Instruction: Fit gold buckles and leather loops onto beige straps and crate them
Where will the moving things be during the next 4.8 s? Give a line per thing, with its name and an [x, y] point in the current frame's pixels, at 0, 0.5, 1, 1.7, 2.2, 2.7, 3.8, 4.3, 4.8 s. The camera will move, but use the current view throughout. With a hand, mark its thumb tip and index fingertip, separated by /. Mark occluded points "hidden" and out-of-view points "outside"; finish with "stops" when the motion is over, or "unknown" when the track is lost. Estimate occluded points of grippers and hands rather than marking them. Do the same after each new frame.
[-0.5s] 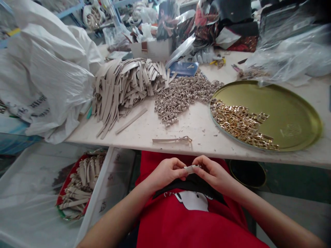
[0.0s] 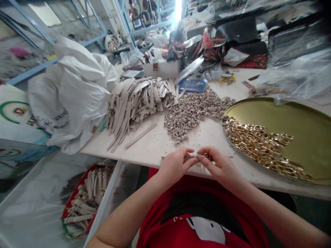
beige strap with gold buckle: [194, 156] [181, 150] stops
beige strap: [141, 136] [143, 133] [168, 150] [190, 177] [195, 188] [190, 167] [192, 173] [197, 182] [199, 180]
gold buckle: hidden hidden hidden hidden hidden hidden [206, 179] [209, 191] [209, 186]
beige leather loop: hidden hidden [200, 118] [204, 168] [201, 188] hidden hidden hidden hidden
left hand: [195, 162]/[193, 155] [147, 130]/[145, 132] [174, 146]/[172, 145] [193, 181]/[193, 190] [201, 195]/[200, 201] [196, 167]/[194, 177] [202, 177]/[202, 178] [206, 190]/[204, 191] [202, 185]/[200, 192]
right hand: [197, 158]/[195, 157] [191, 149]/[190, 140] [200, 119]/[199, 119] [206, 171]/[204, 166] [205, 191]/[202, 185] [226, 146]/[224, 148] [212, 194]/[204, 181] [211, 196]/[203, 183] [212, 187]/[209, 180]

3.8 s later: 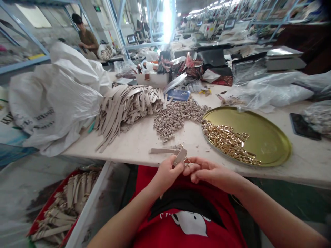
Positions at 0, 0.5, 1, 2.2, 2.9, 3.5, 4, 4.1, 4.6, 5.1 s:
beige strap: [177, 162] [181, 169] [183, 167] [187, 172] [175, 141] [171, 139] [175, 149] [176, 154] [181, 167] [180, 167]
gold buckle: [187, 163] [190, 173] [190, 171] [184, 172] hidden hidden hidden hidden hidden [179, 169]
beige leather loop: hidden hidden hidden hidden hidden [188, 121] [184, 146] [184, 150] [186, 165] [185, 167]
left hand: [185, 163]/[185, 165] [187, 173]/[187, 176] [184, 170]/[184, 177] [188, 177]/[184, 181] [178, 147]/[179, 151] [174, 146]/[175, 151] [178, 152]/[177, 160] [178, 158]/[178, 165] [183, 169]/[185, 175] [182, 171]/[185, 167]
right hand: [191, 173]/[186, 166] [190, 176]/[186, 168] [192, 171]/[191, 167] [189, 174]/[190, 179] [196, 119]/[197, 120] [188, 122]/[189, 123] [184, 145]/[186, 152] [185, 150]/[187, 155] [187, 163]/[185, 163] [187, 164]/[186, 167]

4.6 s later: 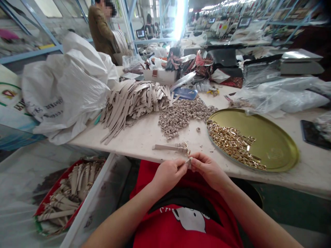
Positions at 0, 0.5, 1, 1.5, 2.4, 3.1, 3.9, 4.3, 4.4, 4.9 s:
beige strap: [187, 164] [185, 165] [187, 172] [188, 179] [186, 170] [167, 143] stops
beige strap: hidden hidden hidden hidden hidden hidden [139, 154] [168, 181] [167, 177] [167, 168]
gold buckle: hidden [182, 166] [191, 174] [200, 174] [196, 171] [189, 155] [182, 139] stops
beige leather loop: [198, 130] [198, 130] [198, 130] [198, 130] [198, 130] [198, 130] [197, 129] [196, 129] [197, 129] [192, 136]
left hand: [187, 166]/[189, 173] [186, 168]/[188, 164] [187, 171]/[182, 169] [192, 186]/[188, 181] [188, 172]/[185, 183] [151, 123]/[152, 122] [140, 134]/[140, 136] [176, 168]/[180, 159] [176, 165]/[180, 158] [177, 147]/[182, 149]
right hand: [191, 160]/[190, 160] [191, 162]/[190, 164] [192, 169]/[188, 170] [193, 175]/[194, 175] [189, 168]/[188, 172] [175, 151]/[175, 141] [194, 133]/[193, 127] [198, 130]/[195, 129] [199, 130]/[196, 129] [191, 138]/[189, 135]

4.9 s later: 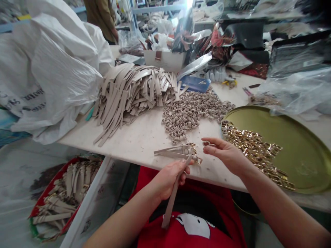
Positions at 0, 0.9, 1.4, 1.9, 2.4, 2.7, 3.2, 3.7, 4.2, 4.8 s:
beige strap: [175, 189] [199, 195] [195, 169] [197, 160] [202, 194] [203, 201] [208, 193] [207, 191] [210, 191] [209, 189]
gold buckle: hidden hidden hidden [234, 135] [217, 171] [214, 180] [205, 194] [202, 191] [207, 191] [205, 185]
beige leather loop: [206, 143] [212, 190] hidden hidden hidden hidden hidden hidden hidden hidden
left hand: [187, 161]/[194, 163] [205, 201]/[206, 205] [200, 169]/[199, 172] [203, 159]/[198, 165] [214, 189]/[212, 192] [214, 196]/[211, 202] [217, 205]/[212, 195] [212, 198]/[208, 202] [214, 198]/[209, 201] [211, 192]/[207, 198]
right hand: [205, 147]/[202, 141] [214, 194]/[210, 188] [228, 144]/[225, 148] [236, 136]/[233, 139] [225, 175]/[222, 171] [224, 187]/[216, 174] [217, 196]/[212, 185] [216, 193]/[214, 193] [219, 191]/[216, 194] [215, 193]/[216, 193]

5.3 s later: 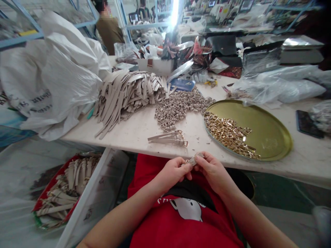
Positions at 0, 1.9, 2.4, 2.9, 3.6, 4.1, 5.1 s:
beige strap: [190, 163] [187, 148] [190, 154] [183, 152] [181, 154] [185, 162] [187, 176]
gold buckle: [187, 162] hidden hidden hidden [184, 156] [195, 155] [197, 175]
right hand: [195, 157]/[197, 161] [194, 143]/[182, 148] [199, 153]/[189, 152] [192, 149]/[190, 152] [185, 155]/[179, 155] [191, 159]/[191, 162] [192, 178]/[191, 178]

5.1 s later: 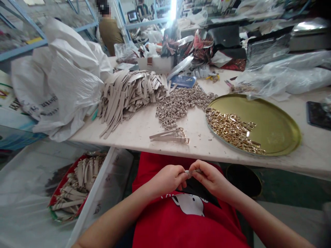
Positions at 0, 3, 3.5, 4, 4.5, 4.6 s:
beige strap: hidden hidden [144, 112] [160, 132] [159, 160] [160, 160]
beige strap: hidden hidden [149, 110] [142, 114] stops
left hand: [189, 175]/[187, 185] [132, 118]/[133, 118] [144, 118]/[142, 118] [156, 130]/[156, 130] [166, 145]/[172, 150] [169, 146]/[174, 150]
right hand: [193, 174]/[191, 175] [174, 140]/[172, 137] [174, 138]/[173, 135] [174, 136]/[172, 145] [179, 139]/[183, 147] [176, 135]/[179, 143]

